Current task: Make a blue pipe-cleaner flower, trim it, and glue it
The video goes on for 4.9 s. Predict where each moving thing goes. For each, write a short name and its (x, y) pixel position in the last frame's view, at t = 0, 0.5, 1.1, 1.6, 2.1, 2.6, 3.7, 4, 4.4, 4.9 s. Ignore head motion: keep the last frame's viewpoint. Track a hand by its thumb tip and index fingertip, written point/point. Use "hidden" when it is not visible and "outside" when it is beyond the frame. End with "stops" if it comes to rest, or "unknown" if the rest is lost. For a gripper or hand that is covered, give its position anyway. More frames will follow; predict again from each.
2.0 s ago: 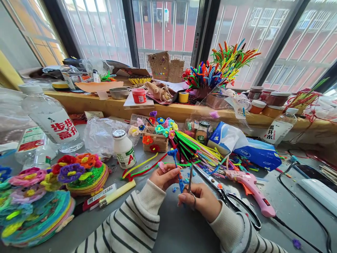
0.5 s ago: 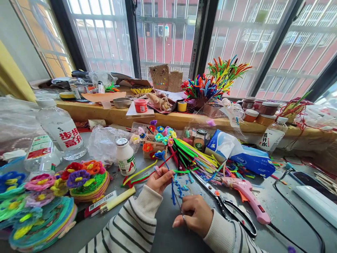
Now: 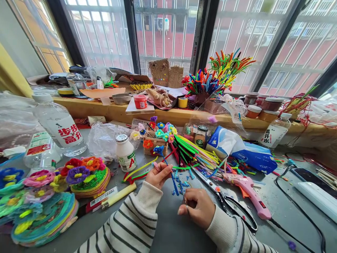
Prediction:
blue pipe-cleaner flower: (167, 165) (169, 165) (177, 166) (187, 161) (184, 161) (184, 160) (184, 162) (183, 161) (188, 166) (194, 177)
small metal scissors: (185, 200) (180, 203) (183, 194) (187, 190) (187, 192) (187, 190) (189, 189) (190, 185) (204, 176) (198, 177)
left hand: (173, 168)/(167, 170) (175, 170)/(169, 173) (174, 168)/(174, 166) (183, 178)/(179, 181) (185, 182)/(179, 185) (183, 180)/(178, 182) (186, 184)/(181, 186) (182, 178)/(180, 182) (185, 181)/(185, 181) (191, 197)/(186, 194)
right hand: (175, 210)/(190, 213) (175, 216)/(189, 219) (174, 204)/(189, 210) (180, 198)/(188, 210) (183, 198)/(185, 212) (183, 197)/(185, 211) (181, 195)/(190, 210) (185, 190)/(187, 207) (194, 178)/(188, 183) (188, 184)/(187, 191)

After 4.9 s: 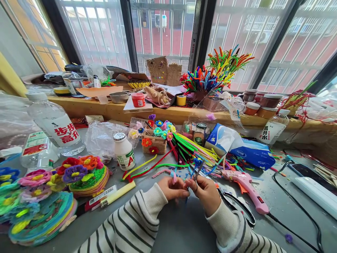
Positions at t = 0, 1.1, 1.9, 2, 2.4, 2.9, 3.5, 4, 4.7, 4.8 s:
blue pipe-cleaner flower: (193, 174) (171, 160) (167, 158) (167, 158) (169, 159) (168, 160) (169, 161) (169, 161) (162, 156) (165, 156)
small metal scissors: (197, 174) (181, 202) (184, 197) (184, 198) (182, 201) (183, 199) (184, 200) (184, 200) (186, 189) (185, 191)
left hand: (190, 194)/(185, 191) (173, 168)/(173, 164) (170, 165)/(169, 163) (171, 165)/(170, 164) (173, 167)/(173, 168) (173, 167)/(172, 167) (173, 170)/(172, 172) (174, 170)/(173, 173) (173, 167)/(169, 168) (173, 167)/(169, 169)
right hand: (187, 181)/(186, 189) (181, 215)/(182, 221) (176, 206)/(190, 213) (178, 208)/(188, 214) (178, 213)/(188, 216) (175, 209)/(191, 217) (186, 212)/(184, 221) (177, 210)/(196, 214) (183, 201)/(184, 208) (181, 206)/(182, 208)

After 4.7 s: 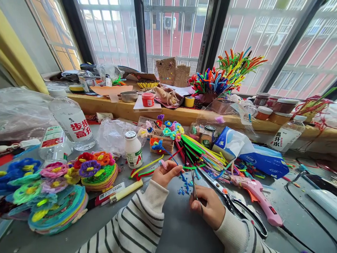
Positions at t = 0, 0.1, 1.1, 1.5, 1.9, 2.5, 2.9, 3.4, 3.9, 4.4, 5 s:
blue pipe-cleaner flower: (172, 156) (175, 156) (178, 158) (173, 160) (173, 159) (172, 159) (175, 159) (199, 160) (198, 166) (196, 157) (191, 154)
small metal scissors: (195, 192) (194, 194) (188, 201) (188, 201) (188, 203) (188, 204) (186, 204) (194, 191) stops
left hand: (182, 168)/(177, 169) (183, 168)/(178, 170) (182, 168)/(180, 171) (174, 163)/(173, 164) (177, 166)/(174, 167) (175, 164)/(173, 166) (179, 166)/(176, 168) (188, 172)/(185, 174) (190, 174)/(189, 180) (191, 179)/(191, 187) (190, 177)/(190, 186)
right hand: (193, 204)/(192, 211) (192, 209)/(190, 211) (180, 218)/(195, 213) (179, 220)/(195, 215) (178, 224)/(193, 218) (178, 224)/(193, 214) (177, 223)/(192, 216) (185, 198)/(197, 206) (189, 201)/(194, 215) (191, 199)/(192, 212) (189, 200)/(199, 213)

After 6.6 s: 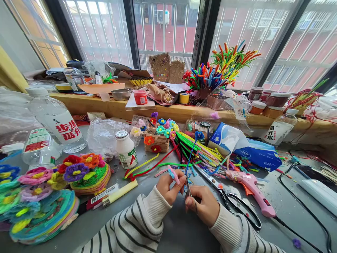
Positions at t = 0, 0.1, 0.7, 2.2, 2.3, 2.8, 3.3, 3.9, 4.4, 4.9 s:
blue pipe-cleaner flower: (191, 155) (189, 154) (183, 158) (187, 155) (184, 156) (196, 157) (191, 156) (191, 155) (187, 154) (196, 155)
left hand: (186, 178)/(185, 187) (186, 178)/(185, 188) (187, 178)/(185, 187) (189, 182)/(187, 192) (189, 182)/(187, 192) (189, 182)/(188, 191) (191, 184)/(189, 194) (189, 181)/(186, 190) (187, 179)/(185, 188) (187, 179)/(186, 187)
right hand: (186, 199)/(188, 211) (188, 199)/(187, 210) (183, 195)/(197, 207) (187, 199)/(194, 209) (184, 196)/(198, 208) (191, 194)/(188, 208) (190, 194)/(192, 207) (189, 200)/(190, 208) (183, 195)/(196, 209) (191, 196)/(186, 209)

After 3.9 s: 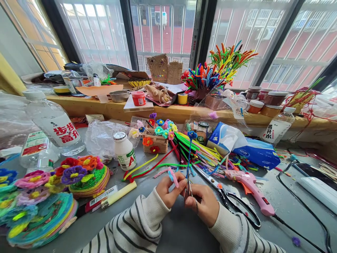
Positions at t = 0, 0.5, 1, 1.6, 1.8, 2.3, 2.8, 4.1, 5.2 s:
blue pipe-cleaner flower: (189, 155) (185, 154) (195, 155) (198, 169) (200, 169) (197, 168) (185, 160) (187, 160) (187, 159)
small metal scissors: (190, 190) (190, 190) (190, 187) (207, 177) (215, 170) (215, 171) (189, 186) stops
left hand: (187, 182)/(185, 190) (185, 180)/(184, 188) (186, 179)/(185, 187) (188, 185)/(187, 189) (190, 188)/(189, 192) (193, 195)/(192, 196) (185, 179)/(178, 182) (189, 180)/(182, 184) (189, 182)/(183, 187)
right hand: (188, 200)/(189, 208) (182, 195)/(195, 210) (189, 196)/(185, 210) (194, 175)/(192, 183) (199, 170)/(199, 175) (197, 173)/(197, 177) (183, 195)/(189, 203) (182, 193)/(195, 203) (183, 196)/(192, 204)

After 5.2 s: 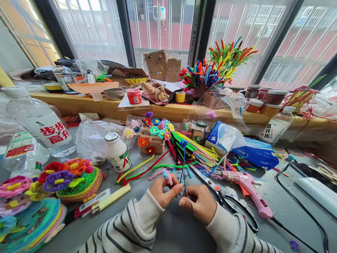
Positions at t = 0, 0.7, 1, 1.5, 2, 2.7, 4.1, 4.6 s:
blue pipe-cleaner flower: (184, 162) (181, 160) (186, 163) (192, 167) (176, 160) (185, 161) (198, 171) (199, 176)
small metal scissors: (186, 192) (186, 190) (190, 184) (192, 184) (189, 185) (187, 193) (203, 171) (206, 173)
left hand: (185, 186)/(179, 191) (182, 183)/(178, 189) (184, 186)/(180, 193) (188, 196)/(184, 202) (180, 181)/(177, 186) (184, 185)/(178, 194) (193, 197)/(185, 198) (194, 200)/(184, 198)
right hand: (178, 201)/(188, 208) (177, 197)/(192, 208) (185, 194)/(183, 202) (183, 190)/(187, 202) (182, 193)/(185, 205) (176, 201)/(191, 209) (189, 178)/(187, 183) (192, 177)/(190, 184)

